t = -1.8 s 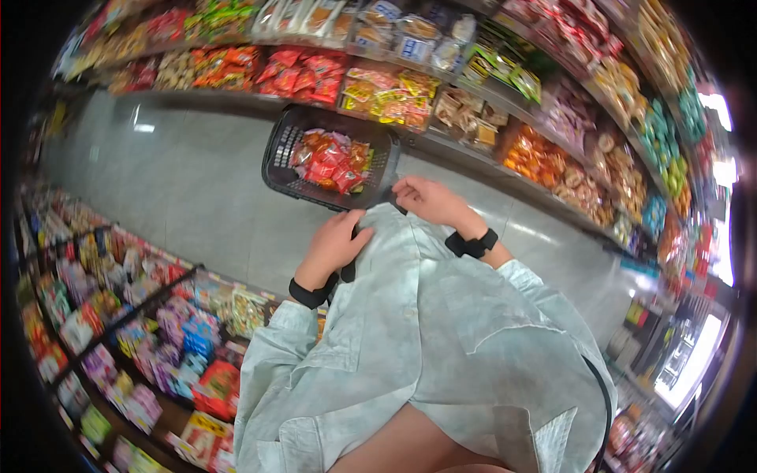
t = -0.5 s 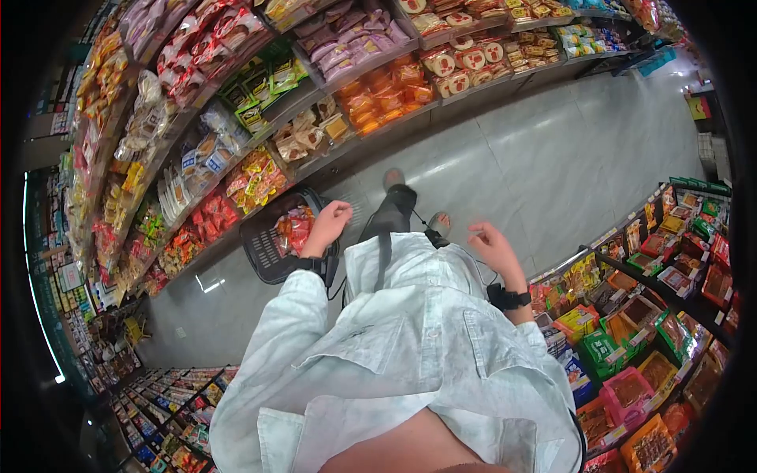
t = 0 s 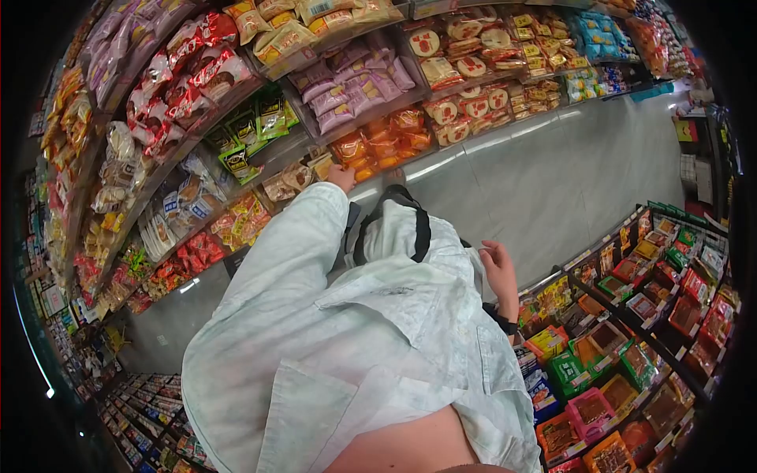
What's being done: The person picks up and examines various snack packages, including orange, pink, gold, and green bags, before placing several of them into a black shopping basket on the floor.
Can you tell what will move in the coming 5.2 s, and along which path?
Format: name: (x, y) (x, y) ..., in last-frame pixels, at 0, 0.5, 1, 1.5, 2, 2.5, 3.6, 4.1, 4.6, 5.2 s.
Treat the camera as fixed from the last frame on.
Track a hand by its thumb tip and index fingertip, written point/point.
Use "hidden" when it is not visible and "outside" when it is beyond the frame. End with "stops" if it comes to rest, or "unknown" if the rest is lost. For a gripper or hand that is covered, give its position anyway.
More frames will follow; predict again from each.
orange snack packet: hidden (348, 158) (437, 199) (416, 277) (264, 337) hidden hidden hidden hidden hidden
orange snack packet: hidden hidden hidden hidden hidden hidden hidden (331, 169) (249, 293) hidden
left hand: (351, 168)/(343, 166) (348, 159)/(346, 161) (430, 224)/(422, 222) (427, 298)/(409, 290) (310, 361)/(290, 352) (327, 354)/(321, 344) (296, 267)/(289, 262) (276, 257)/(268, 245) (252, 304)/(254, 293) (270, 308)/(271, 302)
right hand: (481, 250)/(482, 241) (480, 195)/(478, 186) (452, 205)/(446, 186) (424, 265)/(424, 251) (318, 336)/(310, 321) (377, 277)/(385, 273) (357, 134)/(364, 127) (334, 161)/(343, 164) (245, 287)/(256, 286) (300, 283)/(302, 276)

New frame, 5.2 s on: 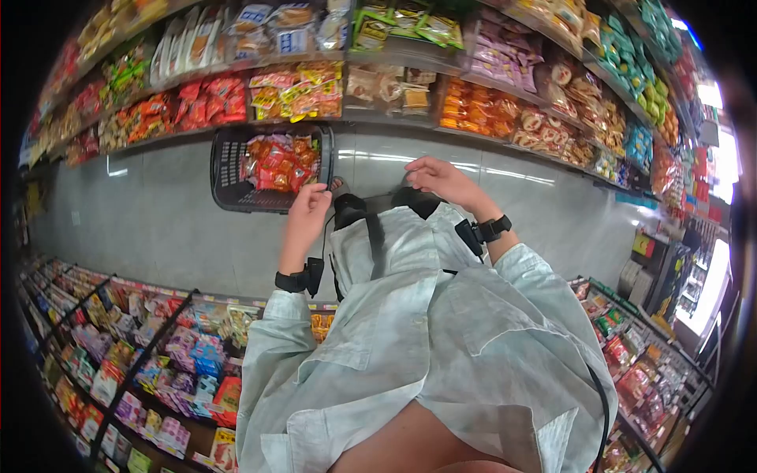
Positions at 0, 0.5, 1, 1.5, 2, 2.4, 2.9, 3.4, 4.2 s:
orange snack packet: hidden hidden (505, 119) (501, 111) (316, 163) hidden hidden hidden hidden
left hand: (328, 194)/(324, 188) (458, 167)/(449, 158) (473, 180)/(463, 170) (479, 156)/(467, 140) (321, 175)/(306, 168) (316, 184)/(306, 175) (384, 142)/(377, 130) (494, 70)/(486, 60) (515, 74)/(510, 63)
right hand: (414, 176)/(408, 172) (503, 143)/(502, 142) (505, 111)/(517, 118) (503, 116)/(501, 116) (369, 154)/(362, 134) (380, 147)/(373, 139) (465, 109)/(459, 101) (517, 73)/(513, 68) (532, 80)/(536, 70)

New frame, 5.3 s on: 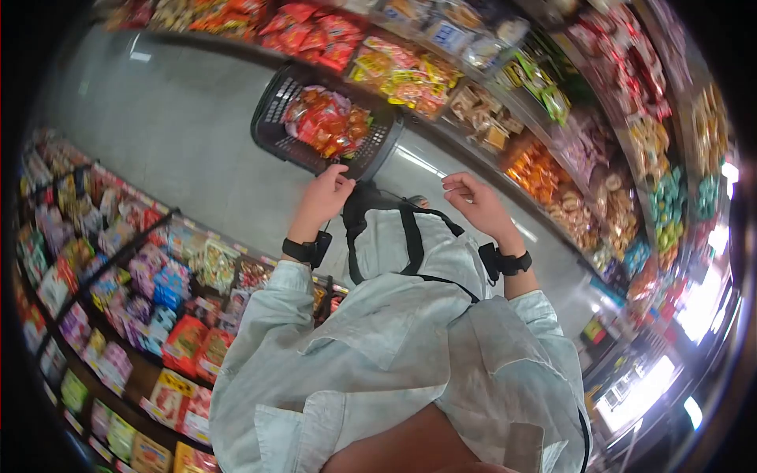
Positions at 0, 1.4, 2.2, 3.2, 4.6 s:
round rice cracker packet: hidden (629, 221) (615, 212) (576, 267) (476, 305)
left hand: (352, 184)/(345, 169) (586, 226)/(584, 218) (616, 231)/(618, 214) (601, 277)/(600, 270) (520, 356)/(527, 349)
right hand: (448, 196)/(445, 183) (540, 286)/(541, 281) (627, 235)/(627, 229) (599, 289)/(602, 289) (514, 347)/(515, 345)

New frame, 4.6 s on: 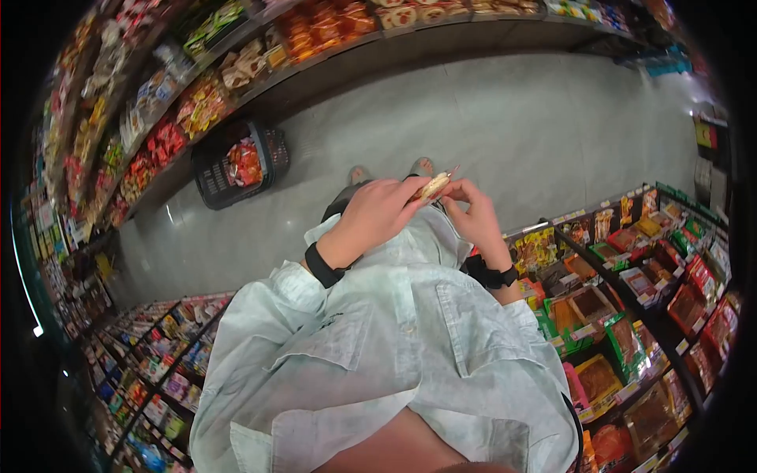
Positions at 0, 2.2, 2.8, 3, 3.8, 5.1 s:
round rice cracker packet: (434, 186) (230, 150) stops
left hand: (417, 204)/(426, 181) (178, 222)/(179, 212) (198, 222)/(201, 214) (212, 213)/(216, 204) (318, 123)/(329, 119) outside
right hand: (448, 197)/(448, 193) (328, 199)/(334, 202) (324, 244)/(334, 243) (341, 241)/(350, 240) (388, 209)/(388, 206) outside

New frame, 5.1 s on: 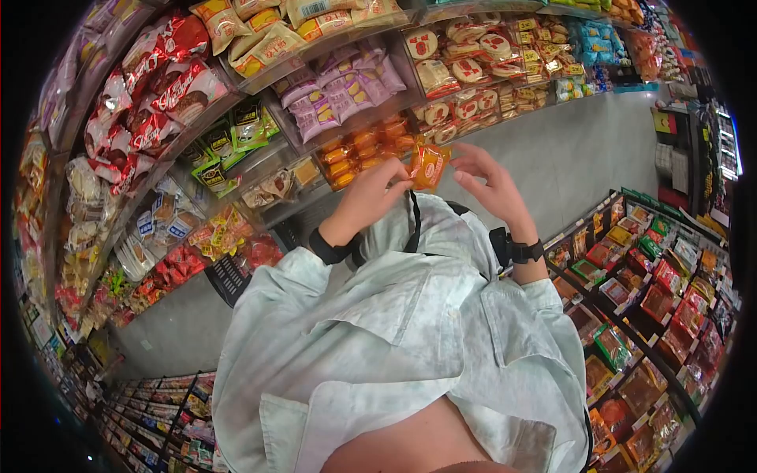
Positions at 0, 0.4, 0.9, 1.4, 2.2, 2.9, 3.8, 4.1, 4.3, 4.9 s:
orange snack packet: (428, 166) (477, 240) (474, 304) (395, 382) (286, 406) (220, 351) hidden hidden hidden hidden
left hand: (407, 185)/(400, 179) (454, 246)/(452, 236) (456, 311)/(446, 309) (386, 392)/(380, 389) (290, 412)/(280, 405) (239, 374)/(228, 361) (268, 370)/(263, 359) (315, 376)/(312, 363) (354, 362)/(349, 346) (384, 279)/(382, 264)
right hand: (458, 173)/(459, 153) (489, 224)/(484, 213) (488, 282)/(480, 285) (401, 359)/(397, 357) (298, 405)/(288, 398) (249, 355)/(244, 339) (304, 382)/(305, 373) (357, 376)/(357, 365) (380, 374)/(382, 362) (440, 313)/(442, 301)

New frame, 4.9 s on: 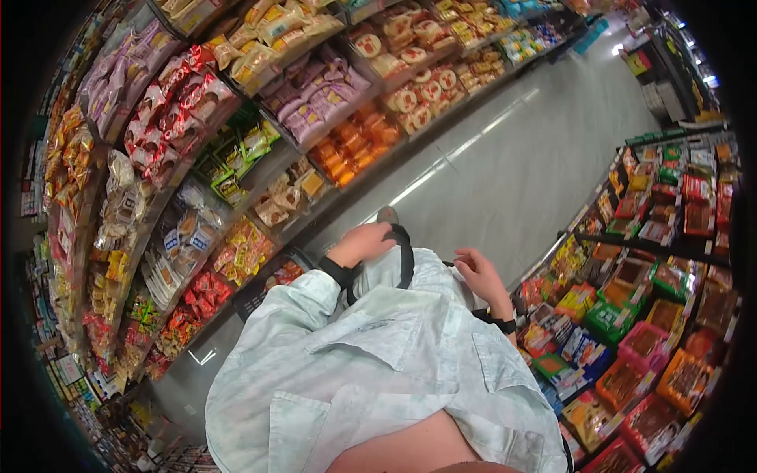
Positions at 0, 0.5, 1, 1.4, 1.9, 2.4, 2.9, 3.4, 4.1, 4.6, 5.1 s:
pink-purple snack packet: hidden hidden hidden (336, 69) (408, 87) (471, 161) (520, 231) (437, 354) (362, 429) (289, 420) (256, 372)
left hand: (391, 241)/(386, 230) (377, 161)/(369, 151) (353, 69)/(331, 68) (346, 63)/(326, 66) (410, 119)/(398, 96) (475, 185)/(467, 172) (504, 241)/(493, 229) (443, 372)/(421, 364) (385, 427)/(378, 420) (300, 424)/(293, 420) (266, 381)/(258, 374)
right hand: (457, 263)/(457, 252) (427, 161)/(423, 153) (424, 68)/(419, 66) (453, 77)/(447, 74) (463, 107)/(455, 99) (492, 169)/(491, 156) (529, 234)/(525, 217) (442, 343)/(428, 331) (374, 438)/(346, 430) (294, 428)/(276, 426) (259, 379)/(247, 363)

